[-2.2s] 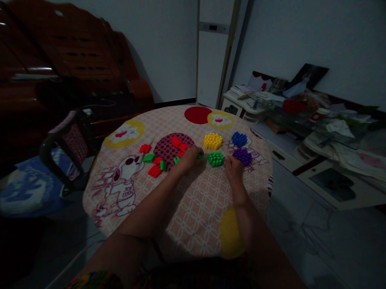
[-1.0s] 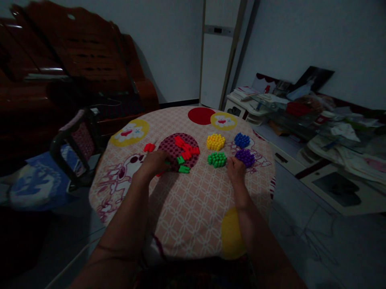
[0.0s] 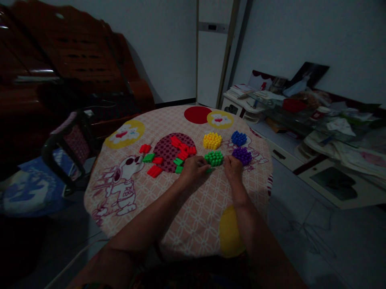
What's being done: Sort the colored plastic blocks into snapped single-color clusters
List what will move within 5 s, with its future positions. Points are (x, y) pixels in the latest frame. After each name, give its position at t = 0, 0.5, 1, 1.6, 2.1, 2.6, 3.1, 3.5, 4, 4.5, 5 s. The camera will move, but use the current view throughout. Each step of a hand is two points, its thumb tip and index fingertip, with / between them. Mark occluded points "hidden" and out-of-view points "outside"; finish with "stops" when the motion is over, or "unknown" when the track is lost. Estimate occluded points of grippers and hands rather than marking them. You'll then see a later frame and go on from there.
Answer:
green plastic block: (208, 170) (206, 165) (208, 162) hidden hidden hidden hidden hidden hidden hidden hidden
green plastic block: (148, 158) (148, 158) (148, 158) (148, 156) (204, 159) hidden hidden hidden hidden hidden hidden
green plastic block: (179, 169) (179, 169) (179, 169) (179, 169) (179, 169) (179, 169) (182, 169) (184, 168) (205, 163) hidden hidden
left hand: (209, 168)/(206, 167) (208, 170)/(208, 163) (208, 166)/(207, 159) (155, 158)/(151, 155) (200, 162)/(203, 155) (220, 164)/(221, 163) (203, 163)/(204, 158) (181, 172)/(185, 169) (206, 165)/(204, 160) (190, 158)/(188, 154) (179, 161)/(179, 163)

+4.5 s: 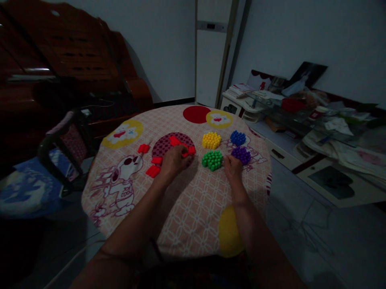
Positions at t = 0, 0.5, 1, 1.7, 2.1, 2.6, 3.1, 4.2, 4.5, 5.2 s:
green plastic block: (179, 161) (181, 160) (207, 164) hidden hidden hidden hidden hidden hidden hidden
red plastic block: (191, 150) (191, 150) (191, 150) (191, 150) (193, 161) (190, 168) stops
red plastic block: hidden hidden hidden hidden hidden (183, 172) (191, 176) (236, 175) stops
left hand: (189, 158)/(187, 154) (179, 161)/(178, 163) (203, 167)/(206, 166) (185, 136)/(180, 132) (193, 157)/(192, 156) (181, 178)/(186, 165) (184, 178)/(191, 164) (177, 178)/(176, 179) (169, 178)/(174, 177) (172, 178)/(177, 166)
right hand: (226, 157)/(225, 164) (226, 157)/(225, 165) (225, 157)/(225, 165) (226, 157)/(224, 165) (226, 158)/(225, 165) (229, 165)/(225, 167) (190, 182)/(190, 173) (234, 179)/(235, 180) (232, 180)/(232, 177) (231, 179)/(233, 176)

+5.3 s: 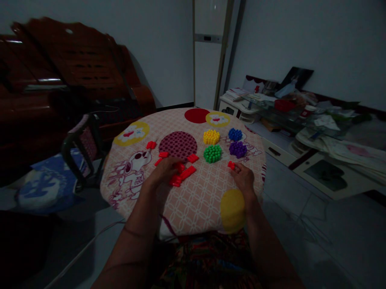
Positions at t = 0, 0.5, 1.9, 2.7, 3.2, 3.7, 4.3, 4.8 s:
red plastic block: (151, 145) (151, 145) (151, 145) (161, 150) (170, 145) (219, 172) (222, 168) (225, 168)
red plastic block: (182, 167) (185, 159) (227, 166) (227, 166) (227, 166) (227, 166) hidden hidden
left hand: (177, 170)/(183, 161) (185, 163)/(183, 164) (177, 147)/(177, 143) (160, 151)/(160, 146) (172, 148)/(169, 142) (219, 171)/(218, 171) (224, 175)/(224, 168) (228, 174)/(227, 157)

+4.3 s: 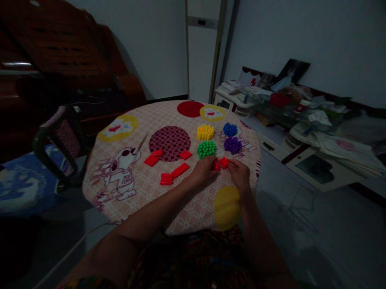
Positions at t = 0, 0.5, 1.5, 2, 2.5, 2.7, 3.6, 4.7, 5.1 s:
red plastic block: (180, 169) (180, 169) (171, 155) (173, 160) (174, 159) (174, 159) (178, 155) (207, 172) (202, 172)
red plastic block: (166, 179) (166, 179) (166, 179) (166, 179) (193, 172) (209, 168) (217, 167) hidden hidden
left hand: (218, 173)/(218, 165) (222, 171)/(221, 154) (173, 156)/(172, 153) (172, 170)/(173, 160) (191, 169)/(190, 171) (207, 166)/(207, 167) (183, 157)/(180, 153) (213, 176)/(217, 170) (204, 172)/(208, 167)
right hand: (229, 166)/(226, 161) (230, 166)/(227, 161) (228, 166)/(226, 162) (228, 166)/(226, 161) (229, 165)/(226, 161) (229, 166)/(226, 162) (229, 166)/(226, 161) (230, 168)/(230, 167) (228, 177)/(229, 176)

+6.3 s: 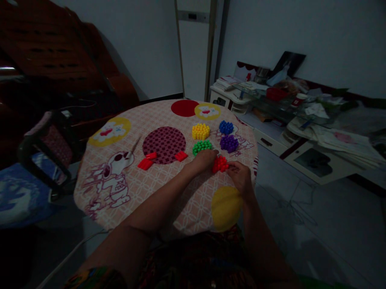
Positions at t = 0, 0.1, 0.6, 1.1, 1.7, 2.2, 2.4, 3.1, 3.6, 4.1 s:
red plastic block: (180, 156) (180, 156) (180, 156) (183, 155) (187, 155) (219, 166) (227, 168) (226, 167) hidden hidden
left hand: (214, 160)/(216, 155) (213, 162)/(216, 156) (211, 162)/(214, 157) (184, 158)/(182, 154) (188, 158)/(186, 159) (218, 168)/(219, 166) (229, 168)/(225, 167) (227, 164)/(227, 157) (227, 171)/(228, 164) (208, 160)/(209, 153)
right hand: (226, 170)/(226, 165) (226, 170)/(227, 165) (227, 170)/(227, 165) (233, 166)/(231, 164) (228, 166)/(229, 164) (227, 167)/(231, 166) (232, 165)/(236, 165) (232, 165)/(236, 165) (226, 165)/(227, 156) (235, 159)/(233, 157)

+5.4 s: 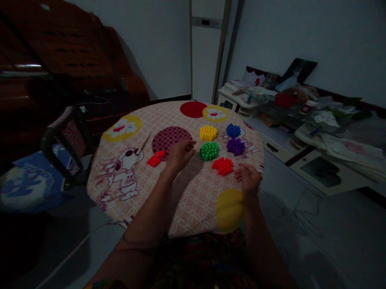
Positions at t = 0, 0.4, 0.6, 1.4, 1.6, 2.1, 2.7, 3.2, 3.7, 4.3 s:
red plastic block: (160, 153) (162, 152) (167, 150) (216, 169) (217, 169) (216, 167) hidden hidden hidden hidden
red plastic block: (154, 161) (154, 161) (154, 161) (154, 161) (154, 161) (154, 161) (170, 162) (181, 162) (221, 172) (220, 171)
left hand: (193, 152)/(194, 145) (164, 154)/(162, 153) (167, 150)/(167, 147) (212, 171)/(216, 170) (213, 170)/(217, 169) (210, 172)/(213, 167) (170, 160)/(168, 154) (180, 166)/(181, 161) (218, 175)/(224, 175) (215, 178)/(218, 162)

